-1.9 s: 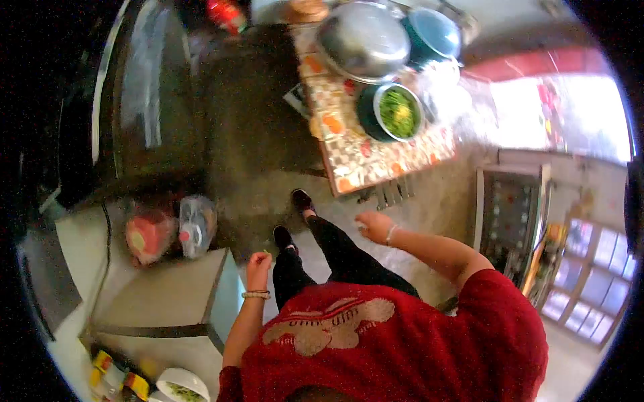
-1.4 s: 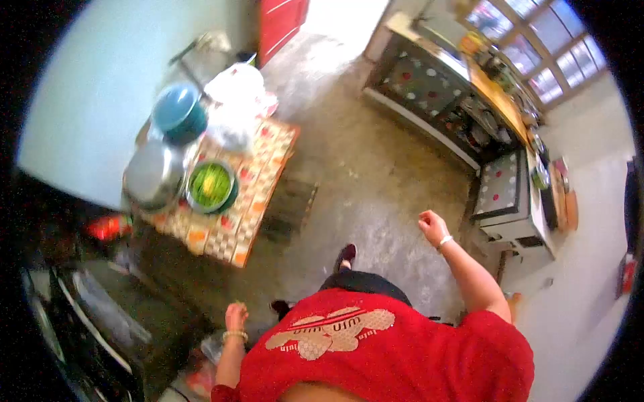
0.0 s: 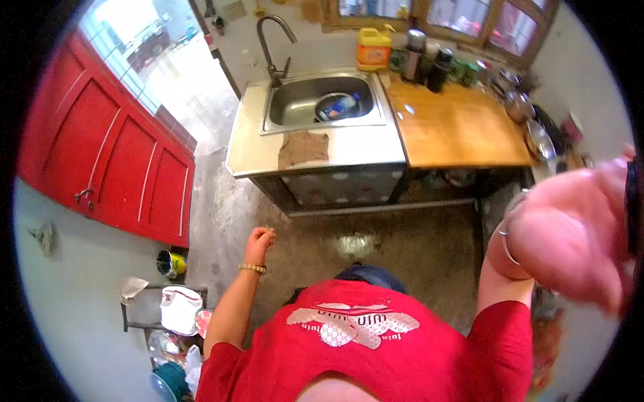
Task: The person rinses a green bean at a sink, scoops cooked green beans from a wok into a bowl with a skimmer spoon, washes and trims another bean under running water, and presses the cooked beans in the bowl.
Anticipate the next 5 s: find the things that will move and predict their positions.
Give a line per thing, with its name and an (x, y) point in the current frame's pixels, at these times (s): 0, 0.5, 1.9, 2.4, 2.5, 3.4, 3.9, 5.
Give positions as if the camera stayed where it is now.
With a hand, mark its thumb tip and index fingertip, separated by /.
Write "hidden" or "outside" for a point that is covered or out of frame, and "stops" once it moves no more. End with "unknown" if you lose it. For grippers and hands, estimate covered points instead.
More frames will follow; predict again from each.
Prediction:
small green bean piece: (272, 231) (287, 110) hidden hidden hidden (300, 69) hidden (301, 69)
left hand: (269, 233)/(269, 235) (289, 113)/(287, 115) (297, 62)/(298, 63) stops
right hand: (544, 159)/(568, 149) (336, 55)/(328, 47) (302, 56)/(299, 61) (296, 59)/(296, 63) (297, 59)/(297, 63) (303, 66)/(300, 69) (306, 66)/(302, 69) (308, 69)/(305, 74)

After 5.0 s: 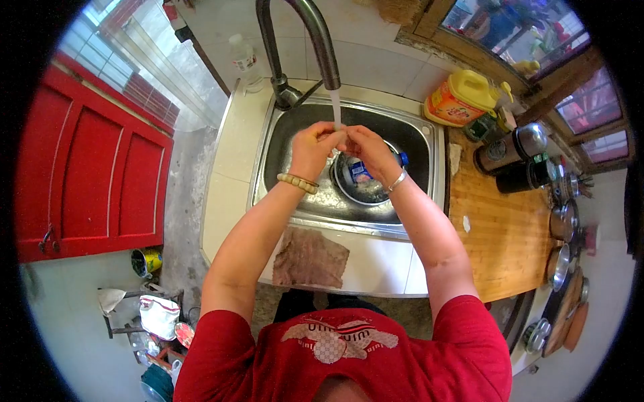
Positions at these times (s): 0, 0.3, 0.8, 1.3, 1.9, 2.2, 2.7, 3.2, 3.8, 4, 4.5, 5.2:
small green bean piece: (339, 129) (342, 120) (341, 132) (340, 143) (338, 133) (338, 127) (339, 123) (337, 123) hidden hidden hidden outside
left hand: (342, 133)/(342, 130) (342, 122)/(342, 120) (339, 131)/(344, 135) (338, 137)/(343, 139) (347, 133)/(347, 131) (342, 135)/(342, 135) (343, 130)/(344, 125) (341, 130)/(345, 126) (317, 149)/(315, 144) (310, 146)/(309, 146) (371, 238)/(369, 237) outside
right hand: (351, 129)/(343, 133) (353, 132)/(344, 135) (348, 137)/(340, 142) (350, 141)/(343, 147) (357, 123)/(352, 124) (346, 112)/(342, 115) (326, 83)/(323, 85) (318, 82)/(314, 83) (346, 127)/(349, 127) (394, 230)/(393, 226) (380, 399)/(379, 399) outside

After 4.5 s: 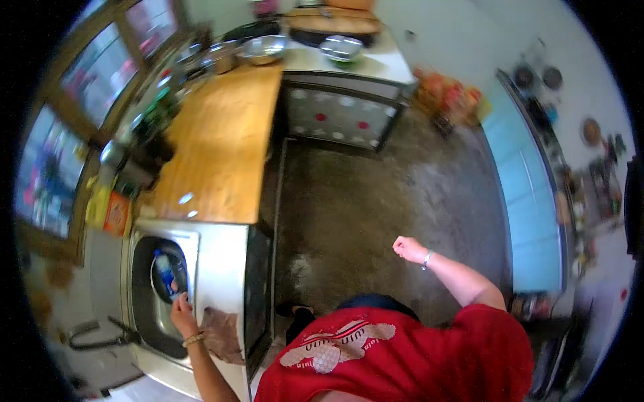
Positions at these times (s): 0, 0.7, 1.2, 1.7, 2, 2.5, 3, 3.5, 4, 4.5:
left hand: (184, 296)/(187, 294) (519, 187)/(517, 193) (534, 215)/(532, 216) (557, 251)/(554, 251) (575, 257)/(574, 256) (572, 255)/(571, 255) (577, 291)/(576, 291) (575, 301)/(574, 301) stops
right hand: (393, 247)/(395, 247) (508, 277)/(507, 278) (466, 345)/(462, 342) (520, 332)/(516, 332) (543, 334)/(540, 335) (570, 346)/(568, 346) (589, 332)/(587, 332) (583, 347)/(586, 346) (591, 331)/(590, 330) (588, 338)/(586, 339)

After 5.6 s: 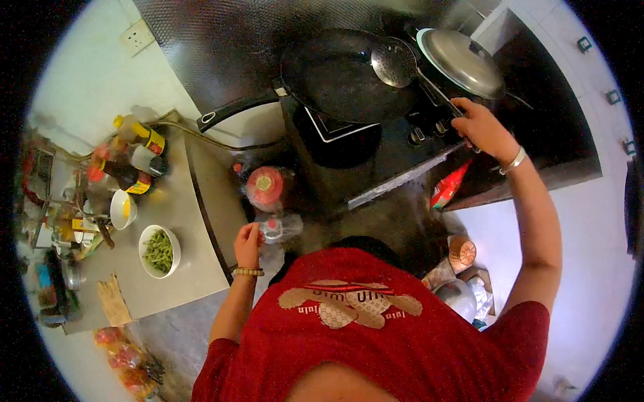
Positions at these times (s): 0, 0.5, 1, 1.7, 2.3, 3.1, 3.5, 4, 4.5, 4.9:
metal skimmer spoon with black handle: (393, 62) (328, 81) (375, 60) (320, 71) (375, 65) (386, 65) (364, 90) (322, 74) (342, 55) (359, 53)
left hand: (256, 225)/(258, 226) (250, 227)/(253, 228) (248, 229)/(251, 230) (246, 226)/(249, 227) (256, 214)/(260, 216) (256, 217)/(260, 218) (254, 220)/(257, 222) (247, 228)/(250, 230) (249, 228)/(252, 229) (242, 245)/(246, 245)
right hand: (455, 124)/(448, 106) (402, 108)/(399, 115) (424, 109)/(419, 103) (393, 120)/(379, 115) (452, 122)/(439, 113) (461, 108)/(453, 99) (448, 110)/(434, 108) (408, 113)/(393, 107) (422, 134)/(410, 121) (431, 137)/(421, 120)

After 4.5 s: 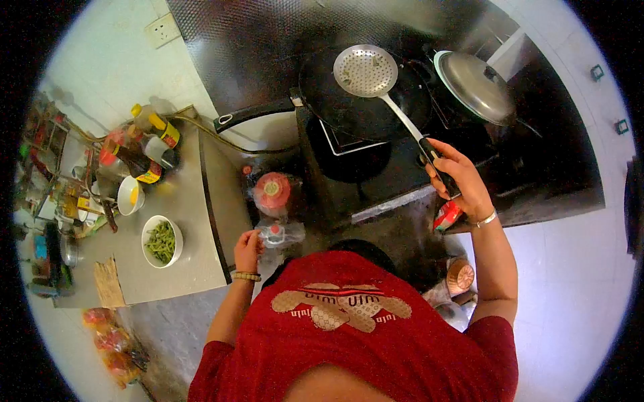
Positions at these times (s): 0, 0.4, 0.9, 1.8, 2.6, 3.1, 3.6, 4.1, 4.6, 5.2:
metal skimmer spoon with black handle: (365, 70) (383, 73) (399, 53) (410, 65) (265, 74) (132, 227) (124, 234) (125, 236) (128, 238) (129, 240)
left hand: (255, 232)/(258, 233) (246, 248)/(250, 249) (236, 276)/(230, 270) (237, 283)/(226, 272) (223, 284)/(215, 273) (151, 209)/(136, 190) (153, 239)/(147, 230) (155, 244)/(148, 233) (155, 241)/(151, 233) (154, 250)/(154, 247)
right hand: (438, 159)/(426, 144) (445, 162)/(437, 144) (459, 153)/(453, 134) (467, 167)/(458, 147) (395, 221)/(385, 178) (227, 281)/(211, 251) (211, 280)/(196, 255) (214, 282)/(198, 255) (215, 284)/(199, 257) (223, 283)/(206, 257)

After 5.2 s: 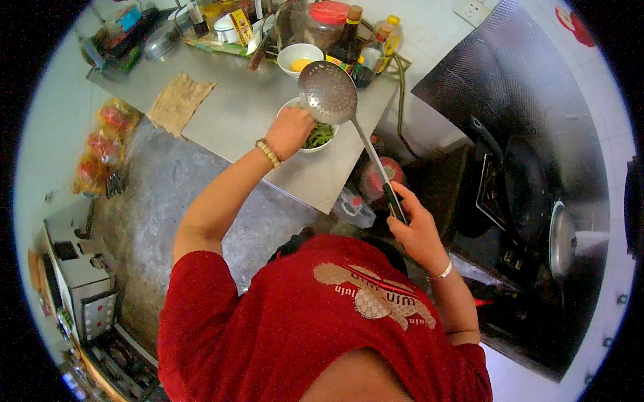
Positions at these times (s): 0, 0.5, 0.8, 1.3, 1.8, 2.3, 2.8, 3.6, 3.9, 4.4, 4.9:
metal skimmer spoon with black handle: (327, 92) (546, 142) (554, 206) (529, 183) (536, 190) (541, 202) (546, 226) (533, 181) (539, 193) (551, 225) (532, 186)
left hand: (309, 123)/(308, 120) (298, 128)/(300, 121) (328, 182)/(333, 177) (338, 200)/(341, 197) (354, 198)/(356, 194) (360, 200)/(362, 198) (361, 209)/(363, 207) (374, 200)/(375, 198) (377, 202)/(378, 200) (384, 202)/(384, 201) (376, 204)/(377, 202)
right hand: (392, 222)/(396, 188) (503, 262)/(519, 242) (534, 266)/(543, 257) (525, 244)/(525, 235) (538, 248)/(535, 237) (558, 249)/(558, 235) (587, 232)/(583, 235) (552, 239)/(549, 234) (552, 253)/(551, 248) (552, 268)/(555, 264) (538, 246)/(538, 241)

